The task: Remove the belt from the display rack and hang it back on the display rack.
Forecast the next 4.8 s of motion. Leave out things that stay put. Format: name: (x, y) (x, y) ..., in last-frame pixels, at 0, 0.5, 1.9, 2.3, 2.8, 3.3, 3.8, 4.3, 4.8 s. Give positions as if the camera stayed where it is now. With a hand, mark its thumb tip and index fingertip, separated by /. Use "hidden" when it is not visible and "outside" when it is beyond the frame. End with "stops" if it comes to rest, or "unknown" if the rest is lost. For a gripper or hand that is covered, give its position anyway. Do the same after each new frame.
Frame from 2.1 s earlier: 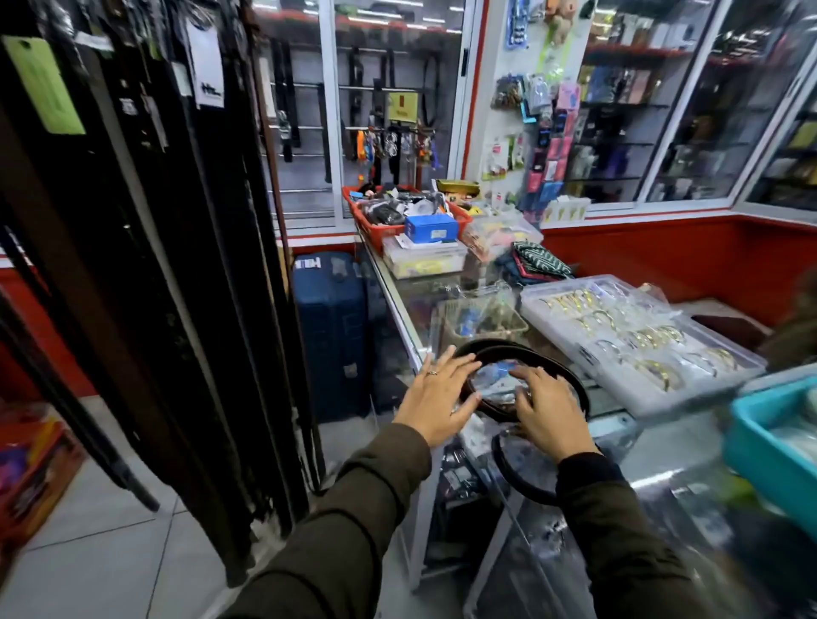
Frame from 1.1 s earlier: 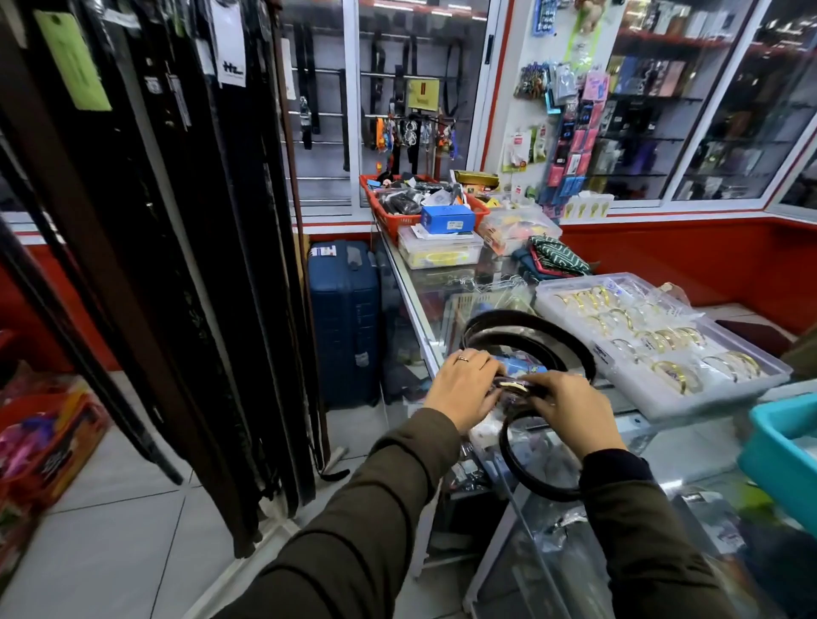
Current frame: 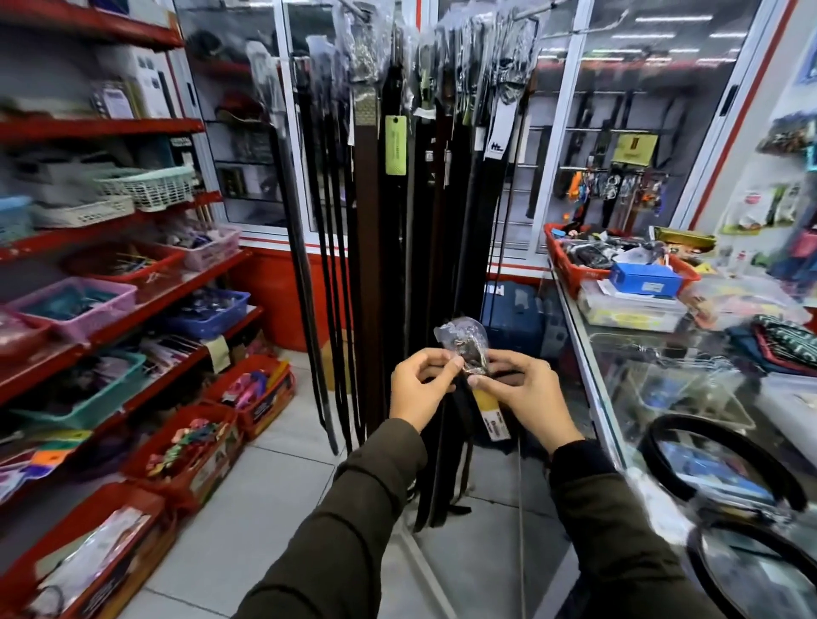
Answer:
dark leather belt with wrapped buckle and yellow tag: (465, 415) (403, 399) (348, 258) (354, 271) (359, 306) stops
dark leather belt with wrapped buckle and yellow tag: (760, 568) (760, 568) (760, 568) (760, 568) (760, 568) (760, 568) (812, 597) (689, 551) (542, 545)
left hand: (456, 362)/(455, 359) (393, 287)/(396, 280) (316, 35)/(318, 27) (322, 88)/(314, 55) (435, 287)/(431, 242) (620, 480)/(611, 432) outside/(750, 611) (632, 562)/(646, 542) (522, 475)/(517, 473)
right hand: (470, 381)/(478, 356) (407, 302)/(411, 282) (341, 39)/(345, 40) (374, 114)/(376, 87) (484, 290)/(500, 251) (698, 506)/(709, 456) outside outside/(667, 580) (532, 491)/(529, 475)

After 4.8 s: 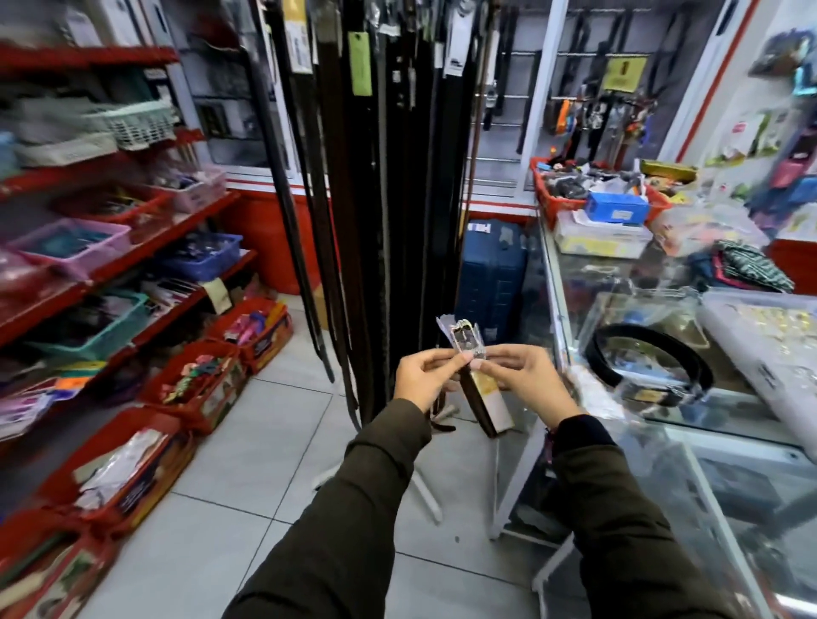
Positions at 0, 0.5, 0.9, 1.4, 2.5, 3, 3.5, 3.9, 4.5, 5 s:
dark leather belt with wrapped buckle and yellow tag: (477, 402) (383, 382) (327, 268) (296, 160) (340, 108) stops
black leather belt with wrapped buckle and orange tag: (648, 364) (648, 364) (648, 364) (648, 364) (648, 364) (648, 364) (648, 364) (650, 357) (569, 328) (513, 353)
left hand: (468, 356)/(465, 356) (381, 283)/(381, 269) (314, 136)/(310, 118) outside (332, 104)/(325, 59) (460, 251)/(463, 217) (595, 354)/(599, 323) (622, 384)/(616, 372) (544, 327)/(554, 313) (480, 297)/(465, 286)
right hand: (474, 366)/(474, 356) (394, 292)/(395, 280) (333, 141)/(332, 126) outside (375, 98)/(380, 67) (493, 259)/(502, 233) (640, 367)/(640, 348) (662, 398)/(649, 385) (577, 352)/(580, 352) (492, 316)/(488, 309)

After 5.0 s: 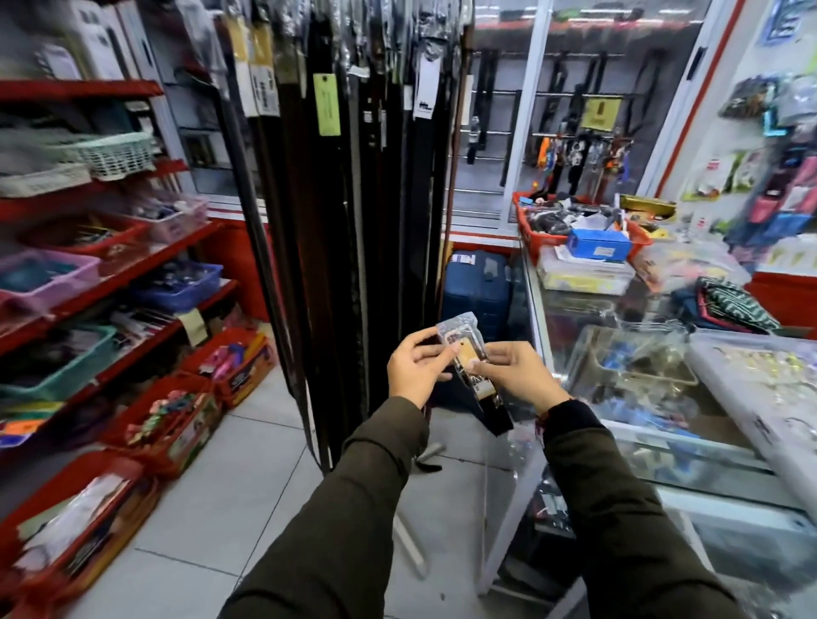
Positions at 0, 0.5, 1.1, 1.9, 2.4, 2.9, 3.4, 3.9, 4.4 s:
black leather belt with wrapped buckle and orange tag: (492, 408) (434, 395) (443, 273) (462, 189) (457, 201) (439, 179) stops
left hand: (455, 347)/(440, 334) (430, 286)/(419, 276) (440, 140)/(438, 123) (476, 6)/(462, 3) (448, 31)/(434, 21) (439, 80)/(436, 21) (434, 75)/(425, 25) (269, 56)/outside (276, 86)/(248, 23)
right hand: (467, 368)/(464, 360) (440, 332)/(442, 322) (452, 154)/(456, 138) (487, 22)/(491, 6) (484, 45)/(478, 36) (456, 83)/(462, 25) (466, 65)/(458, 34) (327, 68)/(320, 16) (279, 93)/(273, 31)

